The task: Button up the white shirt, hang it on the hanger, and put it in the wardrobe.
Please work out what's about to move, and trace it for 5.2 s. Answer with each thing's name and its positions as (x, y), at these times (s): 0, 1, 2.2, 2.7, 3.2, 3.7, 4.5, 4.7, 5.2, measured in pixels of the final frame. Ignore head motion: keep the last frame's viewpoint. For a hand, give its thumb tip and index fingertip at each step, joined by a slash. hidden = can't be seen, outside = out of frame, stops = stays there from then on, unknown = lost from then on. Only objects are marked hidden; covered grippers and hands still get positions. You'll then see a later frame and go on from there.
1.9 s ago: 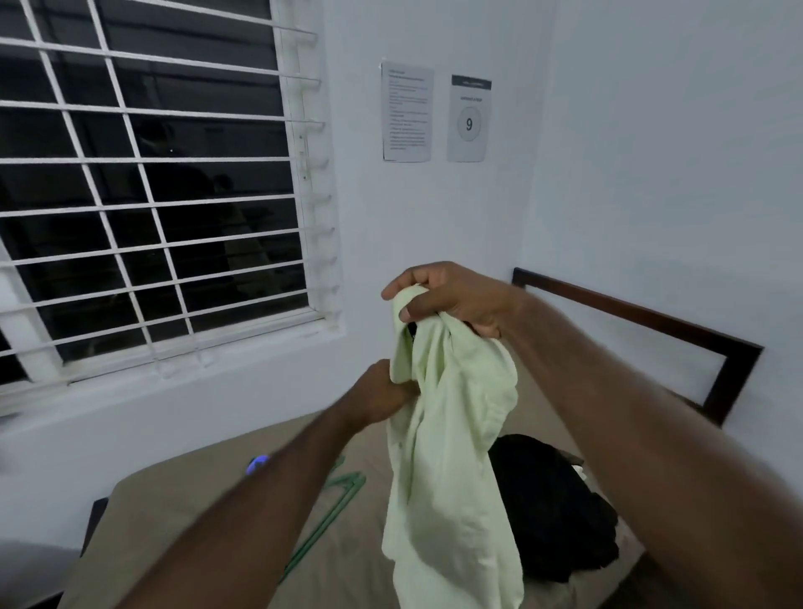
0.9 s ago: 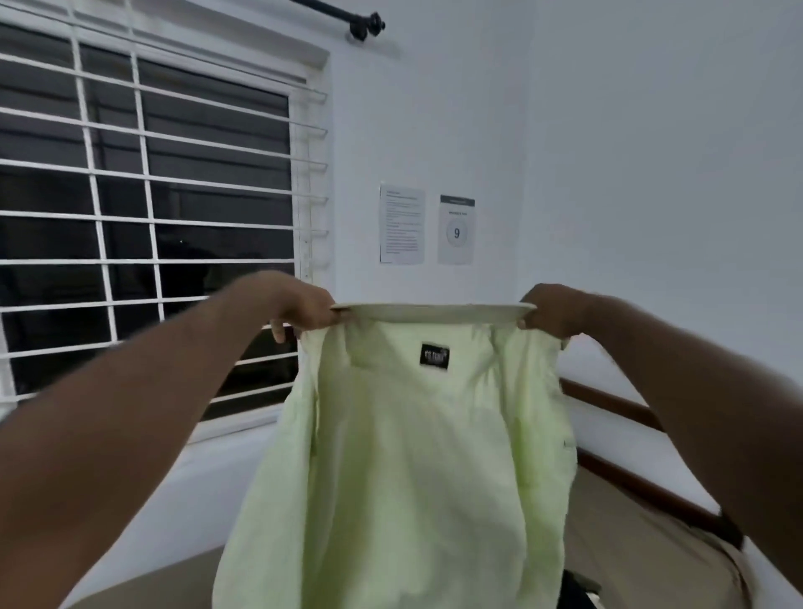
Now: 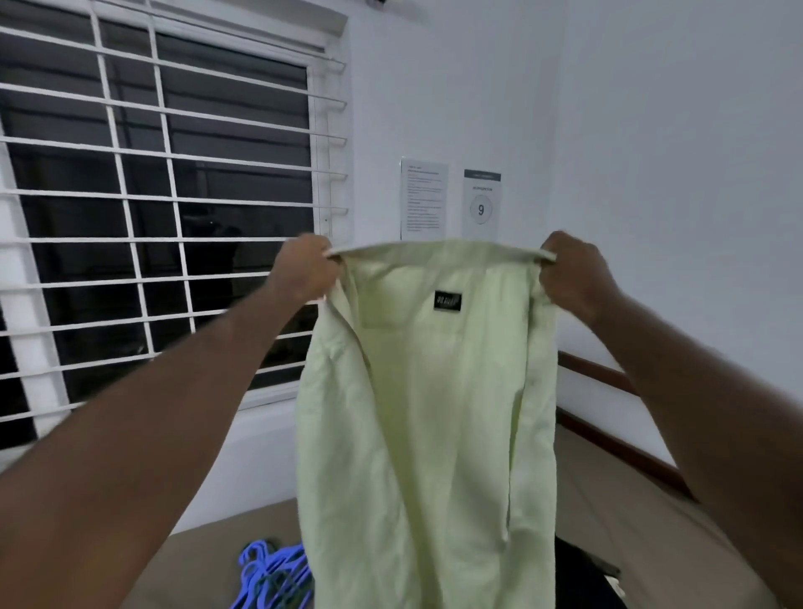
pale greenish-white button-up shirt: (433, 427) (431, 443) (456, 386) (409, 526) outside outside outside outside outside
left hand: (326, 265)/(328, 274) (297, 295)/(302, 302) (347, 209)/(346, 207) (337, 405)/(335, 420) (310, 519)/(315, 556) (315, 554)/(333, 581) (345, 574)/(317, 554) outside outside
right hand: (551, 268)/(541, 262) (548, 310)/(529, 311) (564, 223)/(566, 214) (522, 434)/(522, 426) (591, 552)/(594, 541) (750, 573)/(734, 575) (451, 544)/(471, 555) outside outside

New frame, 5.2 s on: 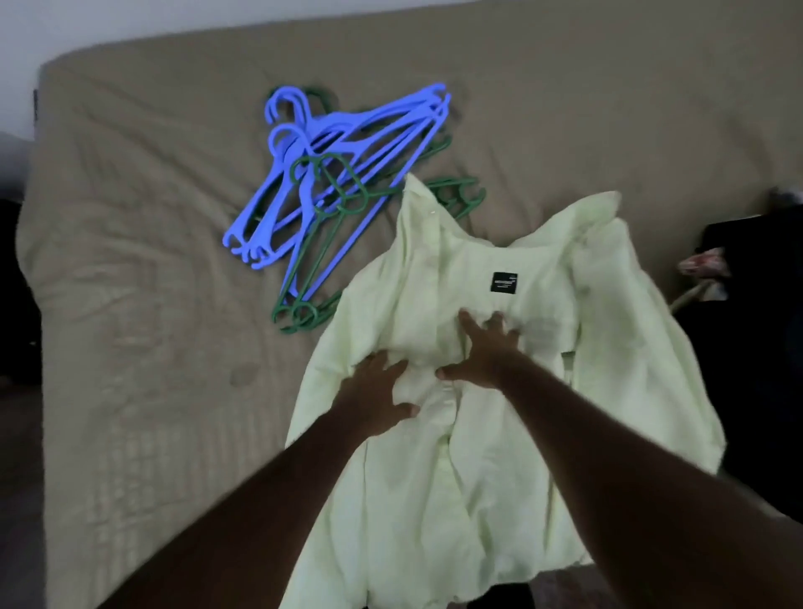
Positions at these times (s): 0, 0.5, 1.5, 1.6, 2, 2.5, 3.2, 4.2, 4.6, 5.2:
pale greenish-white button-up shirt: (483, 427) (467, 413) (472, 407) (478, 410) (512, 408) (506, 410) (510, 417) (502, 419) (501, 412) (491, 413)
green plastic hanger: (351, 213) (357, 210) (364, 139) (428, 159) (546, 262) (623, 276) (594, 301) (527, 267) (503, 289) (502, 284)
left hand: (418, 405)/(405, 353) (331, 280)/(347, 270) (339, 248)/(334, 257) (383, 277)/(380, 279) (469, 353)/(468, 354) (405, 355)/(409, 359) (433, 392)/(418, 395) (438, 330)/(450, 338) (469, 342)/(460, 320) (441, 361)/(456, 347)
right hand: (433, 368)/(468, 304) (428, 369)/(459, 303) (422, 376)/(455, 307) (423, 376)/(458, 308) (554, 302)/(551, 303) (614, 312)/(616, 316) (590, 337)/(587, 340) (511, 312)/(517, 312) (524, 324)/(524, 343) (593, 351)/(601, 317)

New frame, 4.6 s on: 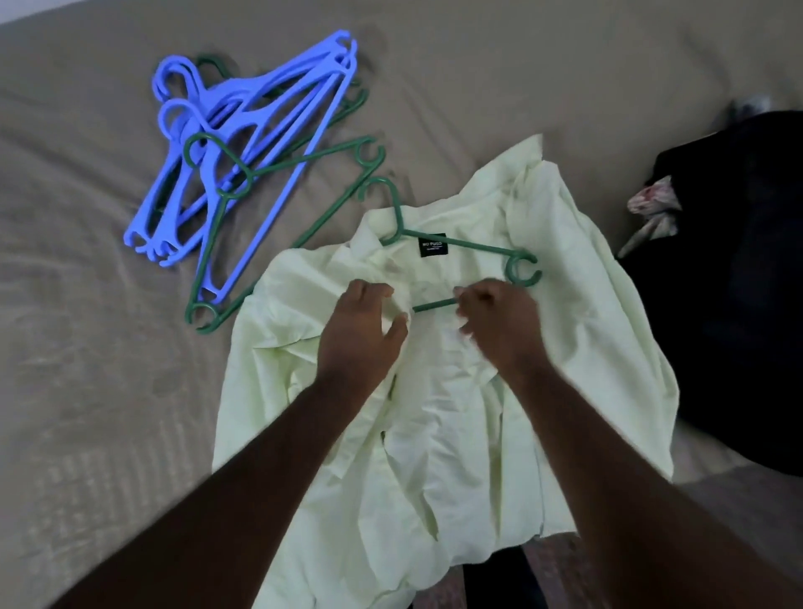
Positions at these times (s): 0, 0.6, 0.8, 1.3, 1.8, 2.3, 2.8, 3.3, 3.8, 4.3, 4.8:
pale greenish-white button-up shirt: (439, 389) (441, 390) (439, 390) (428, 398) (427, 406) (429, 413) (414, 419) (407, 414) stops
left hand: (399, 317)/(388, 294) (382, 341)/(396, 324) (379, 337)/(393, 322) (391, 312)/(399, 293) (387, 394)/(390, 357) (404, 405)/(397, 402) (401, 294)/(408, 287) (403, 288)/(404, 287) (406, 293)/(407, 292) (402, 286)/(404, 288) (400, 294)/(402, 291)
right hand: (459, 289)/(462, 310) (545, 309)/(553, 271) (583, 294)/(580, 289) (530, 410)/(518, 411) (461, 417)/(457, 363) (483, 423)/(478, 407) (396, 304)/(415, 304) (422, 296)/(424, 306) (421, 317)/(424, 326) (413, 298)/(404, 307) (410, 302)/(403, 300)

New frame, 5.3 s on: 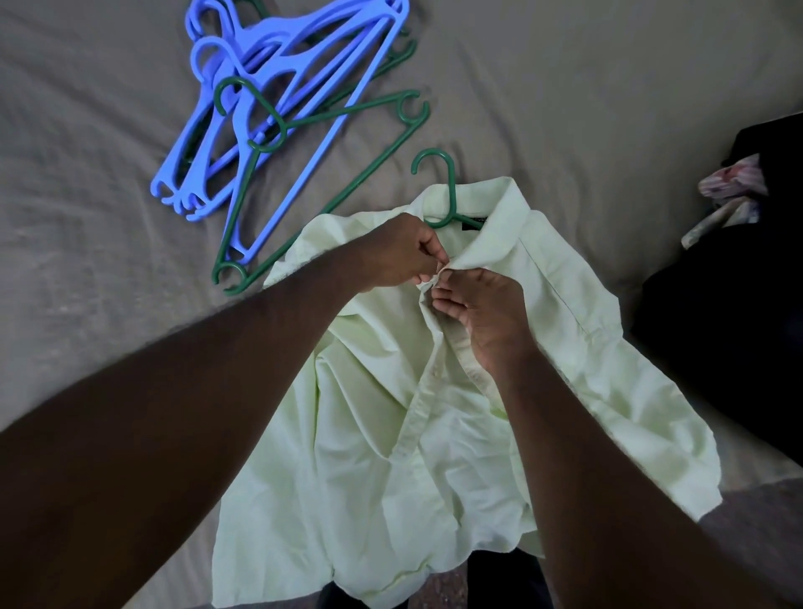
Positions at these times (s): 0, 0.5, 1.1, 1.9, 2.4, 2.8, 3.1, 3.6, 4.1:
left hand: (431, 269)/(440, 268) (433, 263)/(436, 265) (442, 265)/(441, 260) (444, 247)/(453, 239) (438, 373)/(433, 350) (407, 397)/(400, 369) (450, 330)/(456, 320) (434, 330)/(431, 330) (450, 346)/(450, 339)
right hand: (440, 278)/(439, 283) (437, 273)/(439, 282) (448, 268)/(449, 282) (458, 258)/(460, 265) (456, 337)/(468, 319) (478, 327)/(474, 313) (482, 342)/(467, 340) (480, 344)/(472, 357) (452, 342)/(451, 341)

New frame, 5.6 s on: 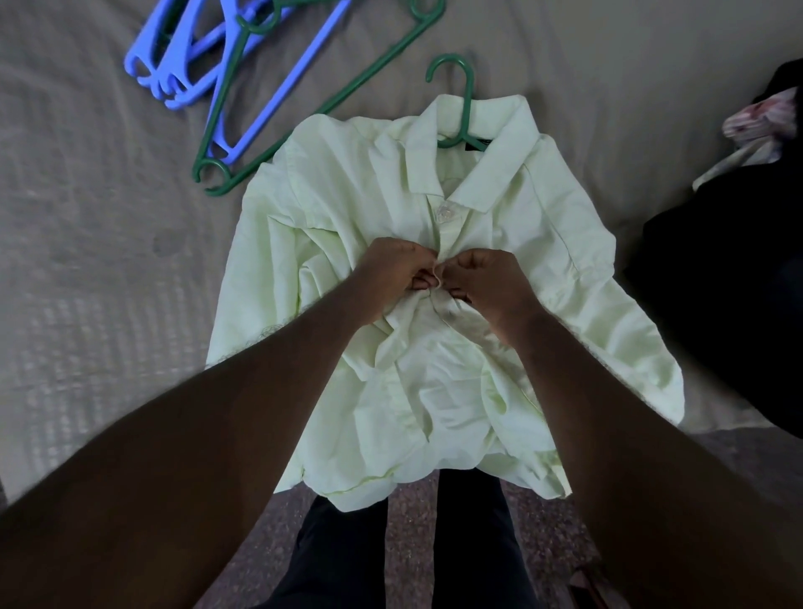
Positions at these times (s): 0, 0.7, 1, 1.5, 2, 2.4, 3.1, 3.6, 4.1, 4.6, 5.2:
pale greenish-white button-up shirt: (439, 308) (439, 298) (440, 292) (442, 296) (444, 291) (443, 288) (440, 287) (449, 291) (442, 299) (420, 366) (410, 458)
left hand: (433, 266)/(437, 268) (437, 215)/(439, 211) (431, 289)/(424, 276) (434, 303)/(423, 299) (439, 314)/(434, 317) (436, 315)/(434, 315) (437, 310)/(434, 318) (451, 279)/(444, 288) (385, 351)/(377, 349) (204, 258)/(237, 238) (366, 556)/(338, 554)
right hand: (439, 274)/(444, 281) (458, 224)/(456, 226) (437, 310)/(459, 299) (470, 305)/(465, 303) (459, 292)/(472, 308) (443, 314)/(445, 323) (441, 313)/(445, 322) (471, 288)/(467, 297) (504, 341)/(503, 340) (696, 423)/(694, 380) (446, 529)/(442, 558)

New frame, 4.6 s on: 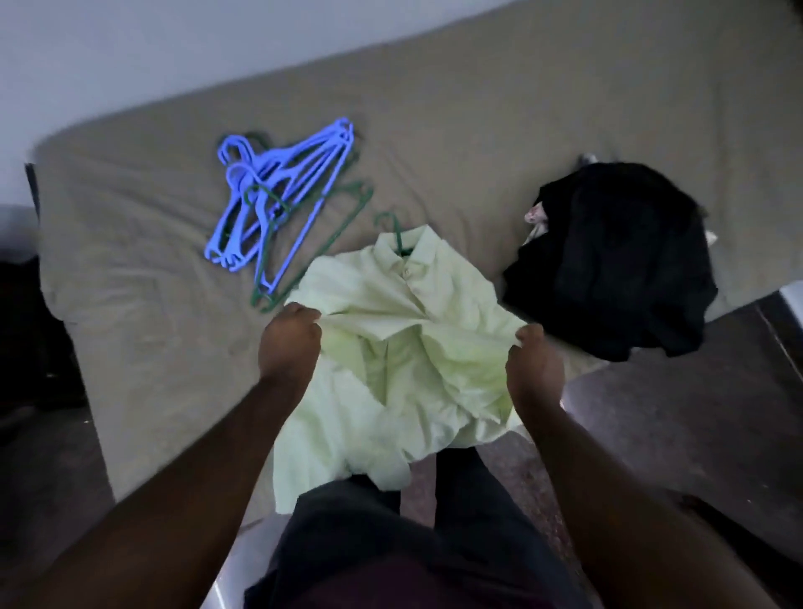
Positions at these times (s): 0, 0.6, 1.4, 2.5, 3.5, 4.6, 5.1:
pale greenish-white button-up shirt: (404, 358) (406, 370) (392, 391) (450, 414) (419, 412) stops
left hand: (307, 333)/(316, 323) (400, 404)/(391, 408) (372, 344)/(381, 341) (446, 439)/(449, 432) (414, 432)/(415, 433) (419, 425)/(426, 425) (424, 424)/(426, 428)
right hand: (522, 352)/(520, 336) (425, 397)/(425, 404) (418, 432)/(414, 436) (463, 441)/(451, 440) (438, 429)/(434, 436) (438, 439)/(434, 444) (436, 425)/(434, 429)

